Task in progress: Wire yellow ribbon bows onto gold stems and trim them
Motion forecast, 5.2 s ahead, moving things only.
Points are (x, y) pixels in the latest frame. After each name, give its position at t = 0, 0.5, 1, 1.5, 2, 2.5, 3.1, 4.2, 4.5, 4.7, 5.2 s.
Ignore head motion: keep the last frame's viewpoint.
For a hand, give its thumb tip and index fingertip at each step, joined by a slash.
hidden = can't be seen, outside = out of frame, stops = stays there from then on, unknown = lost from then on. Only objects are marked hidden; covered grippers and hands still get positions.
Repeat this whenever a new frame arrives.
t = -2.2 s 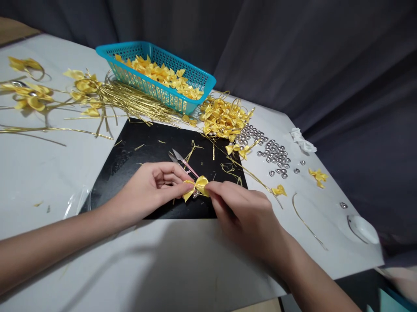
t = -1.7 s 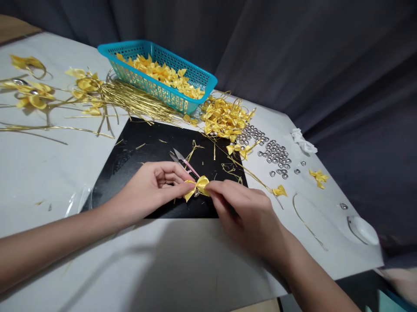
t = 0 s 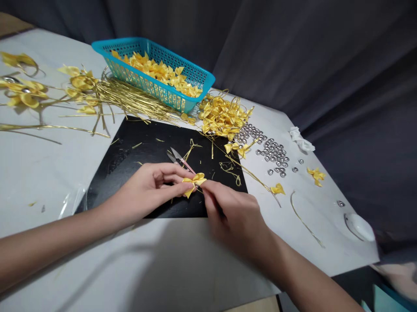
yellow ribbon bow: (194, 183) (194, 185) (192, 180) (187, 168) (187, 167) (189, 169) (185, 165) (195, 188) (195, 189) (194, 195) (193, 202)
gold wire stem: (200, 190) hidden hidden hidden hidden hidden (195, 176) (217, 186) (221, 184) (218, 187) (211, 194)
silver bead: hidden hidden hidden hidden (188, 173) (188, 176) (189, 175) (195, 192) (196, 191) (194, 197) (193, 202)
left hand: (196, 187)/(197, 183) (196, 187)/(200, 184) (195, 182)/(196, 180) (190, 170)/(187, 166) (188, 169)/(185, 164) (191, 172)/(188, 166) (186, 166)/(182, 161) (197, 184)/(199, 183) (198, 186)/(196, 186) (198, 191)/(194, 188) (194, 198)/(205, 199)
right hand: (208, 192)/(197, 189) (204, 196)/(192, 188) (194, 191)/(193, 187) (195, 191)/(195, 187) (187, 186)/(187, 193) (179, 183)/(192, 188) (196, 180)/(190, 187) (232, 187)/(230, 190) (236, 182)/(230, 183) (232, 170)/(218, 177) (218, 186)/(218, 190)

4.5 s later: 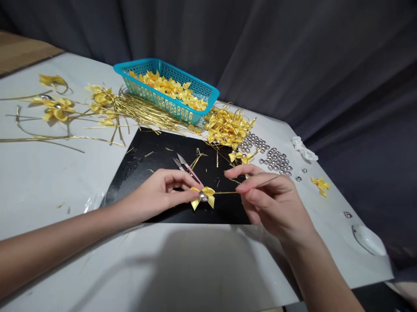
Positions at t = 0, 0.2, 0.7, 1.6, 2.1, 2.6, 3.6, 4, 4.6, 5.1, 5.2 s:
yellow ribbon bow: (203, 196) (202, 202) (201, 208) (203, 207) (201, 207) (200, 207) (192, 210) (196, 198) (194, 196) (194, 197) (192, 202)
gold wire stem: (228, 192) (225, 195) (219, 201) (214, 200) (209, 199) (209, 199) (209, 203) hidden hidden hidden hidden
silver bead: (203, 198) (202, 203) (201, 208) (204, 207) (203, 207) (202, 207) (198, 203) (197, 201) hidden hidden hidden
left hand: (206, 193)/(203, 194) (205, 198)/(202, 196) (202, 205)/(212, 206) (202, 208)/(207, 202) (200, 208)/(207, 201) (201, 208)/(207, 200) (199, 211)/(207, 208) (198, 199)/(204, 191) (197, 199)/(204, 191) (198, 199)/(205, 194) (198, 201)/(206, 197)
right hand: (241, 190)/(236, 191) (237, 180)/(225, 186) (225, 194)/(224, 198) (220, 199)/(215, 204) (217, 205)/(205, 208) (217, 207)/(205, 209) (203, 217)/(194, 215) (206, 212)/(201, 218) (203, 209)/(190, 206) (206, 205)/(191, 204) (206, 203)/(194, 204)

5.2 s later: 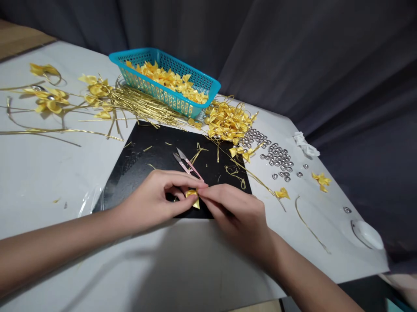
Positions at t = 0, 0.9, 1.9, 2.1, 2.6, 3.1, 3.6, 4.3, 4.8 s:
yellow ribbon bow: (193, 197) (209, 218) (206, 213) (207, 208) (207, 207) (200, 189) (201, 188) (199, 184) (201, 188)
gold wire stem: hidden (202, 204) (215, 194) (215, 193) (221, 195) (211, 190) (211, 191) (211, 193) hidden
silver bead: hidden hidden hidden (207, 212) (208, 208) (202, 189) (202, 187) (202, 184) (202, 189)
left hand: (198, 196)/(207, 192) (198, 222)/(215, 221) (205, 216)/(214, 219) (208, 211)/(212, 197) (209, 206)/(210, 199) (204, 185)/(200, 182) (205, 193)/(200, 187) (201, 184)/(199, 180) (203, 183)/(199, 178)
right hand: (207, 198)/(195, 199) (199, 193)/(201, 197) (222, 167)/(223, 171) (226, 166)/(228, 168) (222, 169)/(221, 172) (220, 192)/(207, 205) (205, 189)/(205, 198) (213, 186)/(204, 193) (204, 192)/(205, 193)

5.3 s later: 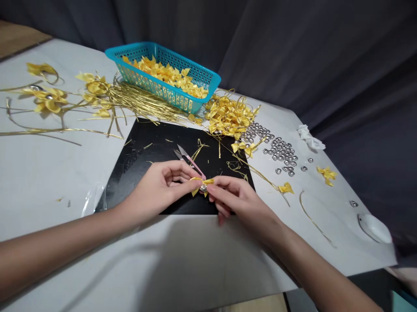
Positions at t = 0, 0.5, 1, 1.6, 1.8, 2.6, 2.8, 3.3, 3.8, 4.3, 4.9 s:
yellow ribbon bow: (203, 185) (203, 185) (198, 185) (203, 191) (202, 186) (200, 183) (200, 184) (197, 184) (193, 189) (190, 189) (190, 189)
gold wire stem: hidden hidden hidden (222, 185) (224, 180) (219, 186) (220, 186) (217, 170) hidden hidden hidden
left hand: (205, 182)/(202, 183) (203, 177)/(201, 181) (210, 185)/(204, 181) (211, 192)/(212, 186) (208, 186)/(213, 177) (205, 186)/(206, 172) (205, 186)/(207, 175) (198, 181)/(203, 180) (195, 182)/(202, 178) (189, 173)/(194, 172) (191, 157)/(181, 126)
right hand: (202, 184)/(207, 197) (204, 186)/(203, 191) (207, 188)/(198, 188) (232, 170)/(218, 167) (236, 172)/(225, 173) (229, 174)/(221, 173) (227, 170)/(221, 173) (227, 160)/(233, 166) (161, 115)/(165, 109) (144, 99)/(150, 93) (185, 133)/(194, 154)

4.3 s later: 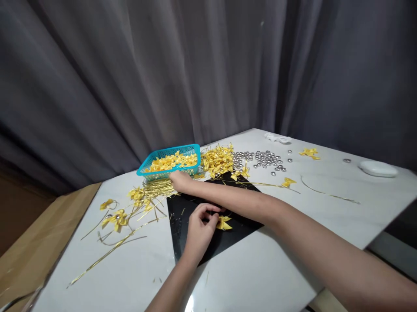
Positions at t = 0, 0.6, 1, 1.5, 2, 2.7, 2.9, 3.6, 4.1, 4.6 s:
gold wire stem: hidden (201, 190) (208, 187) (211, 202) (206, 192) (206, 202) (203, 201) (202, 207) (209, 204) (205, 203)
left hand: (218, 214)/(220, 211) (212, 203)/(197, 189) (216, 204)/(211, 201) (210, 204)/(208, 207) (199, 199)/(195, 200) (187, 202)/(192, 197) (186, 201)/(189, 198) (186, 206)/(189, 201) (195, 207)/(193, 196) (202, 201)/(198, 194)
right hand: (166, 185)/(167, 180) (202, 192)/(213, 200) (210, 194)/(213, 196) (211, 192)/(215, 196) (219, 179)/(216, 180) (213, 190)/(213, 192) (211, 198)/(210, 199) (210, 199)/(209, 200) (211, 192)/(210, 194) (208, 197)/(209, 200)

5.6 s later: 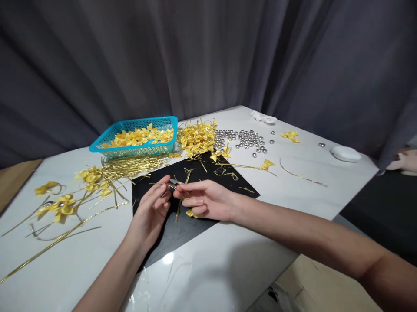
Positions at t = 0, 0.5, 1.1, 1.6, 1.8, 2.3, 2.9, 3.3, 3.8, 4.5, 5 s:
gold wire stem: (176, 187) (168, 184) (176, 194) (177, 196) (179, 197) (183, 201) (180, 183) (182, 184) (182, 199) (185, 198) (186, 192)
left hand: (166, 188)/(166, 176) (160, 184)/(162, 192) (182, 194)/(172, 211) (186, 197)/(179, 214) (186, 196)/(177, 212) (181, 192)/(185, 194) (171, 190)/(169, 195) (170, 189)/(169, 196) (179, 195)/(174, 206) (177, 194)/(172, 203) (176, 193)/(172, 204)
right hand: (179, 187)/(179, 188) (186, 172)/(182, 174) (176, 187)/(176, 192) (175, 192)/(177, 196) (176, 188)/(177, 191) (177, 182)/(177, 184) (183, 172)/(183, 178) (188, 167)/(187, 170) (183, 186)/(185, 193) (182, 188)/(182, 191) (199, 174)/(188, 179)

